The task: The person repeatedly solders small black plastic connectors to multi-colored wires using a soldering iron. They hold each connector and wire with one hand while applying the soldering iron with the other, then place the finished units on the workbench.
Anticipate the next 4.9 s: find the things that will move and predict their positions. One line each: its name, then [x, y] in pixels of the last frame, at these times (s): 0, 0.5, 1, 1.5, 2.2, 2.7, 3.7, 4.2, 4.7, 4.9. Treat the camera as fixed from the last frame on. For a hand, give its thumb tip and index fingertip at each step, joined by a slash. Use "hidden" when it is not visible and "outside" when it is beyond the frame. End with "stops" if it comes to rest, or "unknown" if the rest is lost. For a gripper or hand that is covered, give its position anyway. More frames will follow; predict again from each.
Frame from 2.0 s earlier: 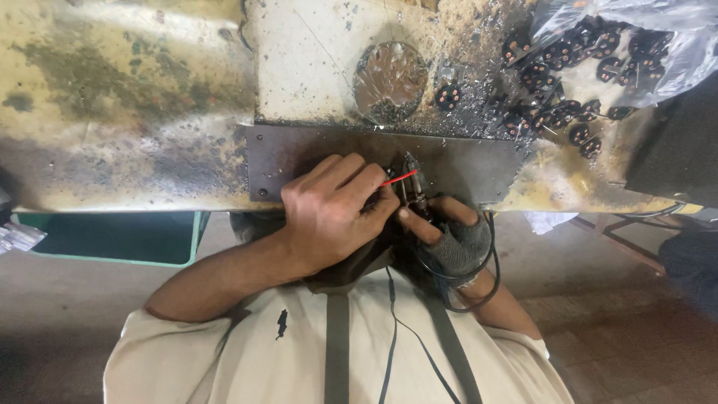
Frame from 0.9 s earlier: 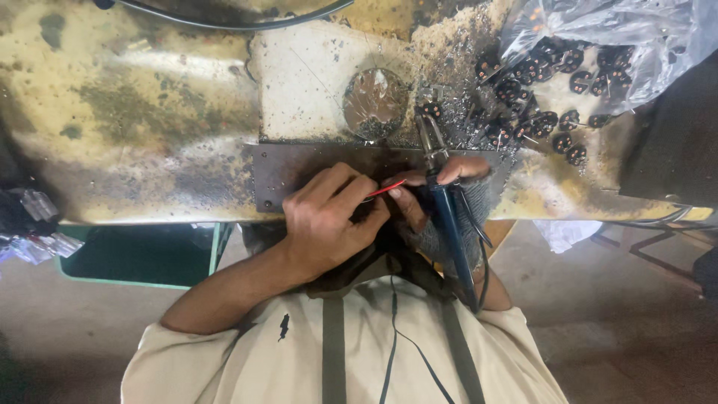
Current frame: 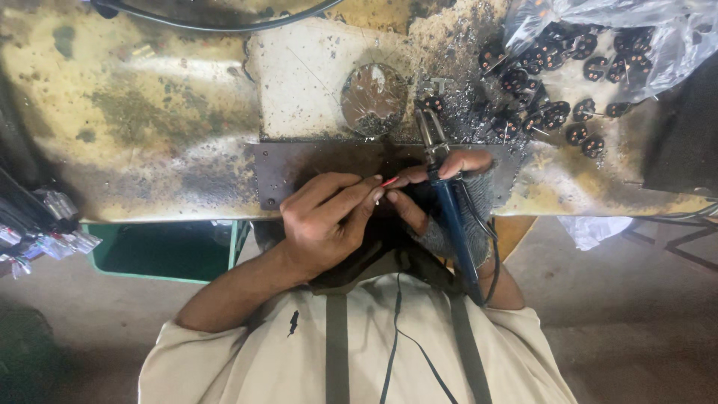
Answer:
blue-handled soldering iron: [445, 198] [448, 198] [448, 200] [442, 207] [422, 218] [431, 230] [431, 255] [448, 256] [439, 250] [429, 254]
black cable with colored wires: [381, 185] [381, 189] [336, 161] [340, 171] [355, 209] [365, 198] [367, 197] [364, 195] stops
round black plastic connector: [388, 186] [379, 172] [369, 158] [370, 173] [372, 190] [372, 188] [367, 184] stops
left hand: [374, 190]/[373, 179] [380, 194]/[376, 188] [354, 139]/[343, 148] [355, 152]/[342, 157] [369, 213]/[368, 209] [365, 198]/[360, 192] [365, 198]/[353, 192] [364, 197]/[351, 186] stops
right hand: [391, 193]/[397, 184] [396, 181]/[400, 181] [400, 187]/[406, 184] [396, 199]/[406, 188] [380, 213]/[409, 190] [409, 218]/[444, 189] [421, 232]/[436, 230] [436, 230]/[443, 232] [418, 230]/[431, 228] [408, 232]/[418, 231]

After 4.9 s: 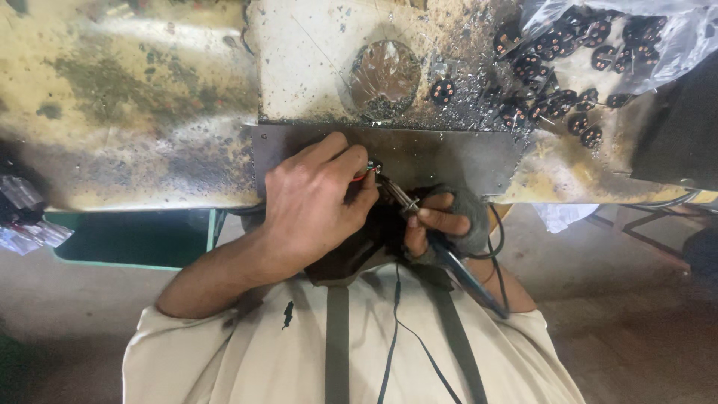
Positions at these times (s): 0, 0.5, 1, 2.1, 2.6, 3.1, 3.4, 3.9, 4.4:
blue-handled soldering iron: [434, 240] [445, 237] [516, 149] [411, 219] [447, 186] [436, 190] [441, 189] [423, 185] [469, 193]
black cable with colored wires: [360, 175] [359, 179] [354, 180] [361, 179] [368, 173] [365, 167] [311, 100] outside outside
black cable with colored wires: hidden hidden hidden hidden hidden hidden hidden outside [384, 197]
round black plastic connector: [374, 167] [373, 168] [372, 172] [374, 170] [378, 162] [374, 162] [362, 73] hidden hidden
round black plastic connector: hidden hidden hidden [445, 150] [402, 166] [401, 164] [398, 167] [378, 155] [382, 159]
left hand: [371, 179]/[356, 174] [368, 178]/[354, 176] [369, 183]/[352, 181] [371, 179]/[354, 178] [374, 174]/[360, 175] [371, 175]/[358, 172] [279, 130]/[280, 106] outside [344, 239]/[338, 216]
right hand: [412, 218]/[425, 217] [421, 209]/[436, 210] [483, 118]/[525, 119] [414, 195]/[408, 176] [398, 171]/[450, 156] [391, 166]/[440, 156] [391, 171]/[435, 162] [377, 163]/[425, 159] [427, 180]/[472, 167]

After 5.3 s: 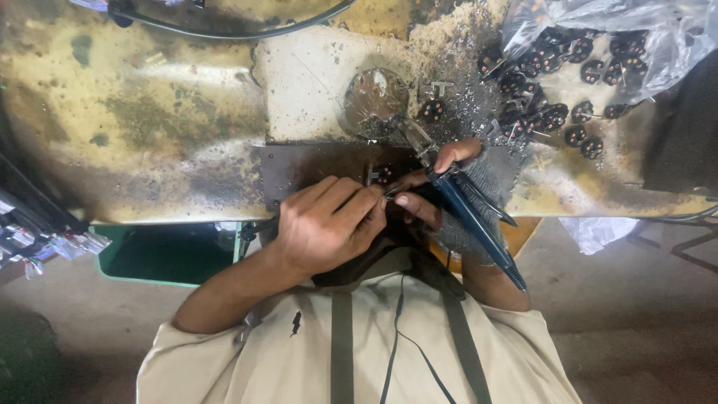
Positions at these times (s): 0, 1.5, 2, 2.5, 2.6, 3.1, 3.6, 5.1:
blue-handled soldering iron: [452, 194] [436, 216] [441, 227] [449, 249] [440, 252] [439, 252] [436, 252] [424, 229]
black cable with colored wires: [385, 195] [329, 152] [357, 195] [365, 193] [364, 194] [365, 192] [366, 191] [374, 191]
left hand: [377, 203]/[374, 195] [345, 149]/[337, 141] [372, 194]/[369, 187] [374, 194]/[366, 190] stops
right hand: [401, 196]/[437, 169] [414, 207]/[383, 189] [414, 213]/[455, 189] [420, 230]/[436, 230] [421, 223]/[441, 221] [425, 229]/[441, 233] [428, 237]/[439, 239] [410, 233]/[402, 229]

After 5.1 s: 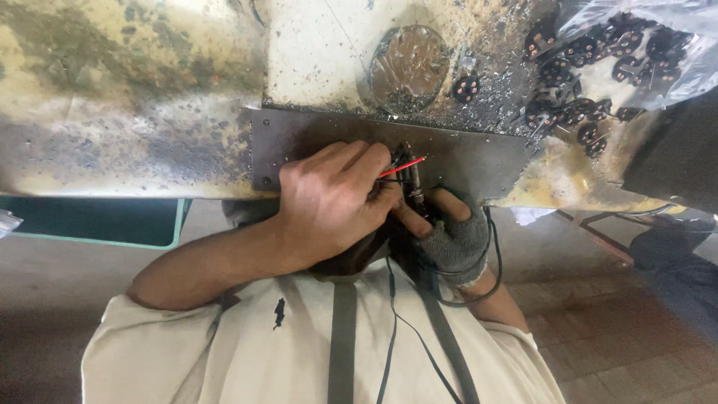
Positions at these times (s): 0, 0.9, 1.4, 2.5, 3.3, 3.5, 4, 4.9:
blue-handled soldering iron: [420, 213] [440, 203] [446, 197] [450, 201] [418, 207] [417, 208] [438, 239] [433, 241]
black cable with colored wires: [384, 175] [374, 176] [383, 172] [346, 132] [367, 196] [373, 176] stops
round black plastic connector: [398, 159] [396, 159] [395, 160] [379, 133] [385, 166] [374, 160] [389, 163] [389, 164]
left hand: [388, 178]/[374, 175] [384, 187]/[392, 161] [385, 180]/[386, 174] [363, 112]/[347, 126] [388, 205]/[388, 206] [371, 178]/[364, 168] [383, 174]/[372, 174] [385, 179]/[373, 176]
right hand: [401, 215]/[398, 213] [393, 184]/[417, 171] [402, 167]/[414, 167] [395, 178]/[410, 179] [383, 198]/[415, 181] [385, 195]/[377, 164] [425, 208]/[449, 202] [418, 212]/[434, 213]

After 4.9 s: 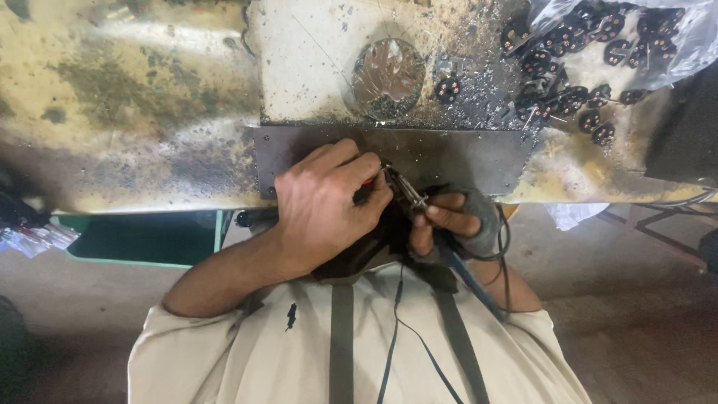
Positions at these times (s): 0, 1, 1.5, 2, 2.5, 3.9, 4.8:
blue-handled soldering iron: [441, 241] [451, 241] [462, 240] [465, 217] [518, 116] [467, 186] [443, 176]
black cable with colored wires: [368, 181] [369, 180] [369, 179] [373, 180] [372, 177] [378, 178] outside
round black plastic connector: hidden hidden hidden hidden hidden [415, 163] [403, 147]
left hand: [382, 181]/[370, 179] [380, 176]/[366, 178] [380, 177]/[365, 178] [381, 176]/[366, 176] [382, 172]/[367, 174] [384, 173]/[370, 175] [259, 56]/outside
right hand: [425, 214]/[438, 213] [428, 213]/[444, 212] [439, 205]/[456, 199] [414, 202]/[420, 183] [520, 54]/[536, 47] [411, 164]/[461, 142] [397, 149]/[428, 148]

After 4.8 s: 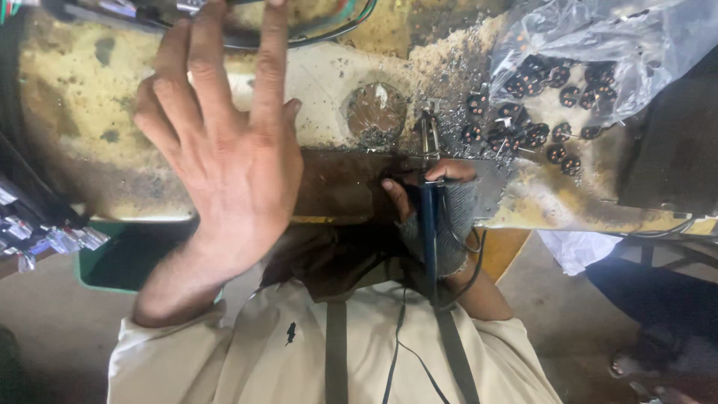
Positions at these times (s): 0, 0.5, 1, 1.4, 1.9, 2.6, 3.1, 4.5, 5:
blue-handled soldering iron: [430, 204] [417, 210] [422, 209] [448, 215] [456, 206] [444, 214] [423, 225] [423, 258] [429, 262]
black cable with colored wires: hidden [12, 104] [9, 180] [389, 215] [380, 196] [367, 199] [334, 155] [357, 199] [363, 198]
round black plastic connector: [392, 176] [383, 178] [382, 177] [381, 178] [381, 178] [381, 178] [381, 184] [375, 184] [372, 183]
left hand: [271, 98]/[258, 44] [22, 137]/outside outside [389, 239]/[373, 229] [384, 193]/[375, 185] [378, 198]/[372, 188] [344, 153]/[337, 149] [369, 195]/[362, 191] [372, 196]/[366, 189]
right hand: [390, 181]/[415, 178] [379, 182]/[419, 175] [389, 184]/[425, 180] [409, 201]/[448, 188] [411, 195]/[459, 178] [398, 194]/[418, 192] [391, 205]/[419, 192] [406, 236]/[418, 235] [417, 235]/[432, 230]

